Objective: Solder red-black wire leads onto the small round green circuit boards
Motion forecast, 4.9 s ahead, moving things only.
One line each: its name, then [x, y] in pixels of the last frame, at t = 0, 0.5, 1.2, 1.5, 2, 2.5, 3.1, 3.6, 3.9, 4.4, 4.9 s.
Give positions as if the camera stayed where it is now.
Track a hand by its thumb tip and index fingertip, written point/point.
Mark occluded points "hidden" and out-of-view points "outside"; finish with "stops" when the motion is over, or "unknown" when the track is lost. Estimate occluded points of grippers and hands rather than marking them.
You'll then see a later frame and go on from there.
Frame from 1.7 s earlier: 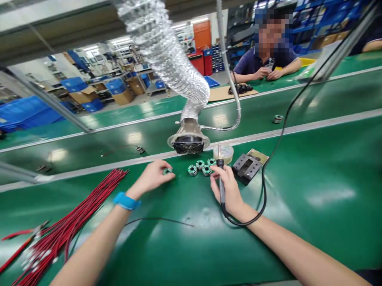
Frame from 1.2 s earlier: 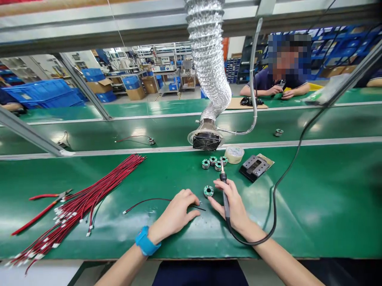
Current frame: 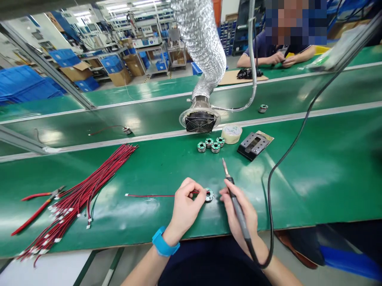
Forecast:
soldering iron: [238, 208] [265, 214] [268, 217] [269, 217] [267, 216] [269, 216] [266, 212] [267, 214] [267, 214] [211, 165] [205, 161]
red-black wire lead: [161, 195] [165, 195] [166, 193] [166, 194] [167, 193] [168, 192] [168, 193] [169, 193] [169, 192] [165, 194] [160, 198]
left hand: [205, 190]/[204, 199] [208, 192]/[208, 198] [208, 193]/[208, 199] [207, 193]/[208, 199] [208, 194]/[208, 200] [207, 194]/[208, 200] [207, 194]/[208, 200] [207, 194]/[208, 200] [207, 194]/[208, 201] [206, 195]/[206, 201] [214, 202]/[210, 189]
right hand: [224, 197]/[223, 182] [250, 203]/[237, 201] [250, 205]/[238, 201] [251, 205]/[239, 201] [248, 205]/[236, 203] [252, 205]/[241, 201] [247, 202]/[235, 200] [250, 205]/[238, 200] [250, 205]/[237, 200] [207, 160]/[196, 154] [202, 154]/[189, 150]

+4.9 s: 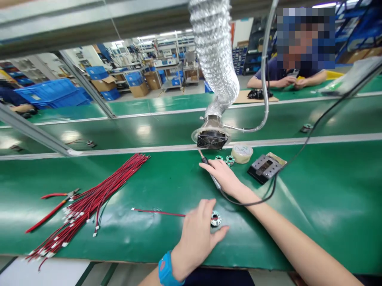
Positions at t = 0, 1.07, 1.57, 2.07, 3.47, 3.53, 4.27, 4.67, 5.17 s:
soldering iron: [214, 178] hidden [227, 185] [236, 193] [237, 232] [237, 231] [237, 230] [232, 230] [238, 231]
round green circuit board: [215, 218] [150, 151] stops
round green circuit board: hidden [194, 135] [188, 147] [214, 186] [224, 215] [225, 215] [221, 214] [217, 213] [215, 215]
red-black wire lead: [169, 214] [147, 138] stops
red-black wire lead: hidden hidden hidden hidden [135, 208] [138, 204] [159, 192] stops
left hand: [222, 225]/[218, 210] [197, 141]/[198, 132] [194, 151]/[190, 148] [176, 174]/[171, 172] [187, 180]/[186, 182] [187, 179]/[187, 182] [210, 206]/[206, 207] [208, 205]/[204, 207] [214, 211]/[213, 216]

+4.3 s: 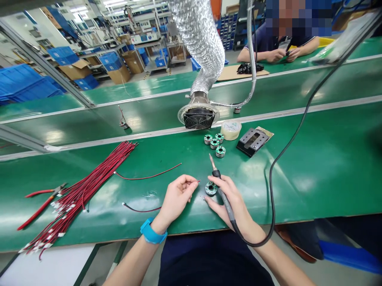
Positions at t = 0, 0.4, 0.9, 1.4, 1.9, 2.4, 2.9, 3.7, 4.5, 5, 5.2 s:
soldering iron: [226, 200] [221, 200] [226, 200] [261, 213] [255, 210] [261, 211] [256, 208] [260, 208] [225, 170] [221, 162] [220, 163]
round green circuit board: [211, 188] [207, 188] [205, 189] [208, 187] [209, 186] [210, 186] [212, 185] [215, 185] [163, 164] [134, 136] [123, 125]
red-black wire lead: [152, 211] [149, 213] hidden hidden hidden hidden hidden hidden [110, 213] [100, 127] [103, 125]
left hand: [199, 182]/[197, 184] [197, 181]/[195, 184] [203, 187]/[202, 191] [205, 188]/[205, 192] [204, 188]/[204, 191] [205, 188]/[204, 191] [206, 186]/[205, 191] [205, 187]/[204, 192] [169, 168]/[169, 165] [161, 128]/[163, 120] [172, 129]/[174, 119]
right hand: [209, 195]/[208, 178] [208, 194]/[203, 178] [210, 193]/[207, 178] [242, 199]/[232, 198] [237, 197]/[228, 198] [243, 199]/[232, 198] [237, 195]/[227, 196] [241, 194]/[232, 190] [224, 164]/[209, 155] [218, 165]/[212, 155] [216, 164]/[209, 153]

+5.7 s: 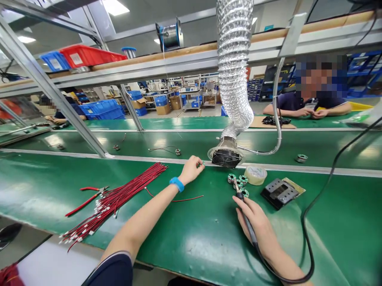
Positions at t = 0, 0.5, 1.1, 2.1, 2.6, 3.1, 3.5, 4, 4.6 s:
soldering iron: [247, 218] [235, 224] [242, 246] outside outside outside outside outside [277, 200]
round green circuit board: [199, 164] [220, 209] [226, 232] [231, 234] stops
red-black wire lead: [178, 200] [167, 200] [179, 221] [193, 217] [192, 217] stops
left hand: [203, 167]/[202, 167] [200, 200]/[198, 198] [215, 221]/[217, 226] [226, 232]/[225, 238] stops
right hand: [240, 210]/[233, 197] [222, 216]/[221, 200] [222, 238]/[226, 215] [273, 269]/[257, 263] [271, 268]/[254, 263] unknown

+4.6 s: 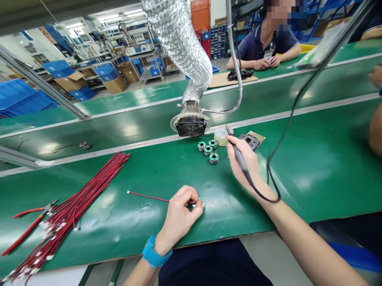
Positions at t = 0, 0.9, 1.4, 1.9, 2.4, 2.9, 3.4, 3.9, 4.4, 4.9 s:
soldering iron: [240, 157] [219, 171] [219, 165] [220, 160] [218, 176] [200, 189] [211, 198] [221, 205] [224, 213] [223, 213]
round green circuit board: [200, 204] hidden hidden [105, 145] stops
round green circuit board: hidden hidden hidden [177, 128] [186, 175] [183, 187] [198, 196] [206, 201] [205, 204] [201, 207]
red-black wire lead: [160, 199] [122, 167] [100, 124] [89, 141] stops
red-black wire lead: hidden hidden hidden hidden hidden hidden [141, 185] [145, 194] [144, 224] [143, 223]
left hand: [198, 201]/[198, 207] [160, 170]/[162, 171] [163, 130]/[164, 125] [179, 130]/[179, 126] [201, 177]/[190, 171] [74, 208]/[81, 207] [109, 199]/[115, 199] [186, 190]/[186, 191] [196, 195]/[196, 196] [194, 196]/[195, 203]
right hand: [230, 148]/[225, 141] [211, 164]/[210, 150] unknown

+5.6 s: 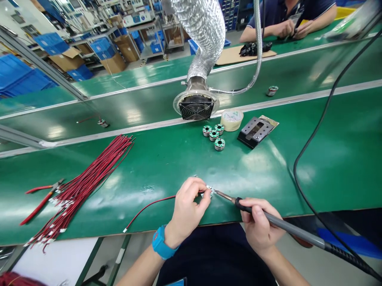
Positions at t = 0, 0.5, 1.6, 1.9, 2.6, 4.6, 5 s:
soldering iron: [266, 216] [265, 217] hidden hidden [245, 190] [224, 151] [228, 157]
round green circuit board: [208, 191] [207, 192] [207, 192] [206, 192] [206, 192] [159, 109] [159, 109]
round green circuit board: [272, 91] [272, 91] [272, 91] [272, 91] [272, 91] [183, 92] [177, 135]
red-black wire lead: [156, 202] [157, 202] [156, 202] [156, 202] [155, 201] [151, 97] [151, 97]
left hand: [208, 189]/[208, 196] [207, 189]/[208, 195] [207, 191]/[209, 196] [207, 190]/[208, 196] [206, 190]/[208, 196] [188, 90]/[185, 90] [184, 137]/[179, 136]

